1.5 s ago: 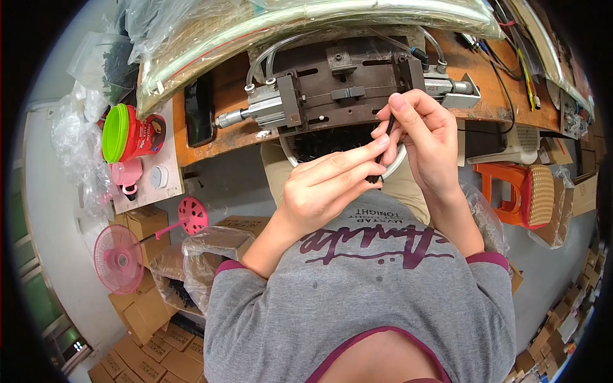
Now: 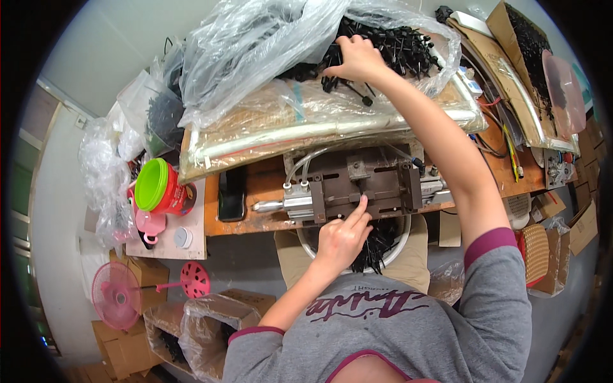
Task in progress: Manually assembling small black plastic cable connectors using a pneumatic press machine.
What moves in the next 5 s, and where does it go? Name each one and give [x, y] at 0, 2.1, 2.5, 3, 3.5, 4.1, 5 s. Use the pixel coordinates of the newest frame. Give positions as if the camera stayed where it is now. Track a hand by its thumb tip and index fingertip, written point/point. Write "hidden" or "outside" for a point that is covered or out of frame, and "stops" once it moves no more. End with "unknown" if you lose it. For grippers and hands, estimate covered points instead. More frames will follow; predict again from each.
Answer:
bunch of black plastic connectors: hidden [379, 93] [403, 88] [420, 114] [406, 187] [419, 203] [432, 199]
left hand: [368, 230]/[366, 221] [380, 267]/[378, 233] [373, 273]/[378, 236] [359, 210]/[360, 189] [367, 225]/[368, 209] [364, 229]/[365, 216] [365, 231]/[366, 220]
right hand: [326, 73]/[341, 42] [399, 97]/[387, 82] [414, 87]/[397, 75] [415, 112]/[398, 110] [398, 198]/[387, 198] [411, 207]/[404, 212] [429, 192]/[416, 207]

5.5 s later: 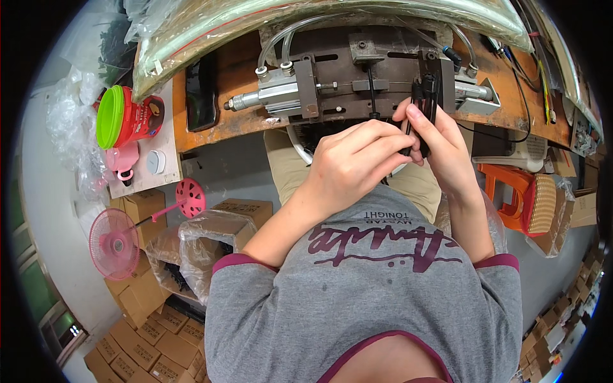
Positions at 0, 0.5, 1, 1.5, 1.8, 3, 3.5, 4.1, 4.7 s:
bunch of black plastic connectors: [423, 107] [450, 110] [426, 113] [446, 101] [466, 104] [404, 159] [455, 149] [417, 155] hidden
black plastic connector: hidden hidden hidden [417, 157] [372, 89] hidden hidden hidden hidden
black plastic connector: hidden hidden hidden hidden hidden [355, 132] [371, 84] [372, 94] hidden
black plastic connector: hidden hidden hidden hidden hidden hidden hidden [403, 161] [371, 82]
black plastic connector: hidden hidden hidden hidden hidden hidden hidden [349, 155] [389, 141]
left hand: [402, 162]/[408, 140] [374, 129]/[375, 113] [407, 172]/[415, 151] [401, 191]/[407, 171] [379, 138]/[377, 123] [396, 165]/[393, 128] [378, 131]/[375, 116] [389, 176]/[403, 144] [378, 129]/[375, 116]
right hand: [412, 106]/[397, 116] [439, 101]/[423, 127] [414, 106]/[404, 130] [443, 82]/[425, 103] [451, 95]/[430, 88] [398, 133]/[390, 94] [421, 121]/[432, 104] [411, 122]/[410, 105] [469, 108]/[433, 111]

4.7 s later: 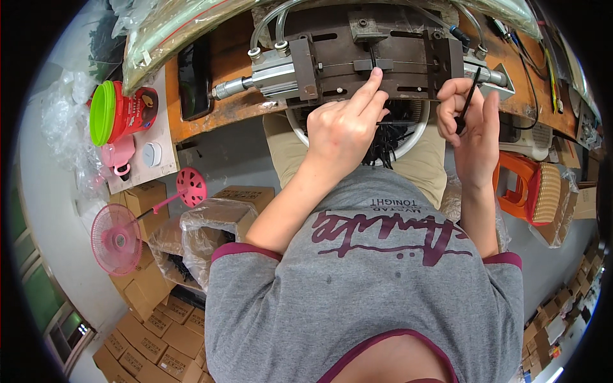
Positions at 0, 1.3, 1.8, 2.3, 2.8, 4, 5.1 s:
black plastic connector: [395, 124] [394, 119] [429, 101] [476, 77] hidden hidden hidden
black plastic connector: [468, 101] [372, 61] hidden hidden hidden hidden hidden
left hand: [383, 112]/[379, 97] [381, 111]/[376, 97] [407, 112]/[404, 92] [459, 80]/[459, 74] [393, 30]/[401, 38] [199, 81]/[195, 62] [210, 4]/outside
right hand: [480, 91]/[441, 93] [423, 123]/[421, 105] [412, 116]/[409, 100] [518, 61]/[492, 66] unknown

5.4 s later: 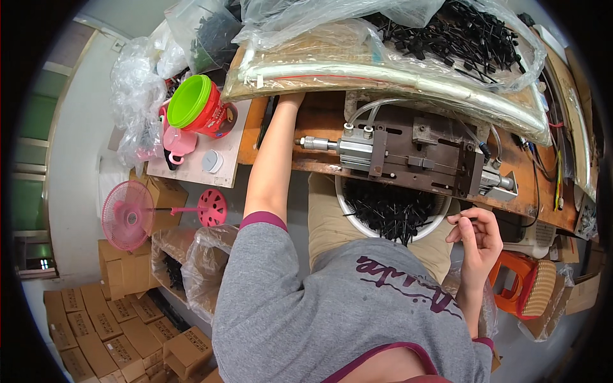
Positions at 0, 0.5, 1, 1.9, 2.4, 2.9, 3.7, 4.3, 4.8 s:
black plastic connector: hidden hidden [432, 195] [439, 211] [438, 214] [438, 204] [420, 157] [420, 167] hidden
left hand: [311, 62]/[303, 52] [289, 95]/[276, 87] [399, 233]/[413, 214] [407, 242]/[423, 228] [410, 244]/[426, 229] [408, 239]/[423, 223] [411, 197]/[416, 185] [413, 212]/[416, 199] [411, 245]/[427, 211]
right hand: [463, 219]/[463, 213] [469, 211]/[468, 202] [446, 181]/[434, 181] [462, 182]/[449, 181] [458, 190]/[445, 187] [443, 197]/[433, 197] [451, 201]/[448, 194] [437, 51]/[436, 26] [436, 55]/[428, 33]

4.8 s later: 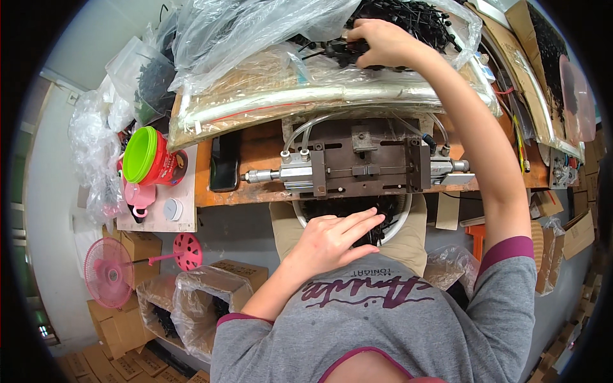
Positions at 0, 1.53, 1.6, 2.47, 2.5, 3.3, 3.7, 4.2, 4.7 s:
black plastic connector: hidden [400, 129] [406, 133] [406, 180] [402, 184] [376, 179] [358, 169] hidden hidden
left hand: [374, 252]/[381, 217] [372, 217]/[376, 198] [371, 216]/[375, 200] [384, 223]/[389, 202] [387, 229]/[394, 207] [371, 222]/[372, 205] [359, 206]/[360, 193] [351, 197]/[349, 187] [348, 195]/[348, 186]
right hand: [362, 59]/[352, 38] [418, 138]/[405, 136] [424, 139]/[418, 140] [399, 179]/[403, 184] [398, 180]/[400, 185] [379, 185]/[378, 182] [380, 56]/[360, 43] [320, 67]/[316, 61] [306, 61]/[300, 55]

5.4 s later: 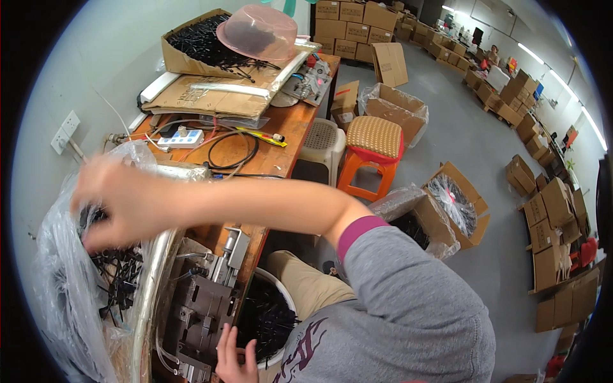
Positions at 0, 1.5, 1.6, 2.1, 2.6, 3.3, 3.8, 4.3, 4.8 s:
bunch of black plastic connectors: hidden hidden hidden hidden hidden [103, 240] [104, 216] [177, 297] [191, 280]
black plastic connector: hidden hidden hidden hidden hidden hidden hidden [184, 321] [207, 325]
left hand: [248, 341]/[232, 328] [189, 351]/[183, 342] [193, 358]/[184, 351] [204, 363]/[194, 359] [219, 361]/[209, 358] [221, 361]/[205, 358] [201, 356]/[179, 356] [208, 343]/[190, 335] [239, 335]/[225, 333]
right hand: [96, 248]/[84, 215] [359, 5]/outside [302, 54]/[374, 7] [151, 199]/[136, 189] [126, 274]/[118, 288] [105, 258]/[102, 249] [97, 228]/[98, 224] [174, 297]/[172, 296] [189, 281]/[186, 280]

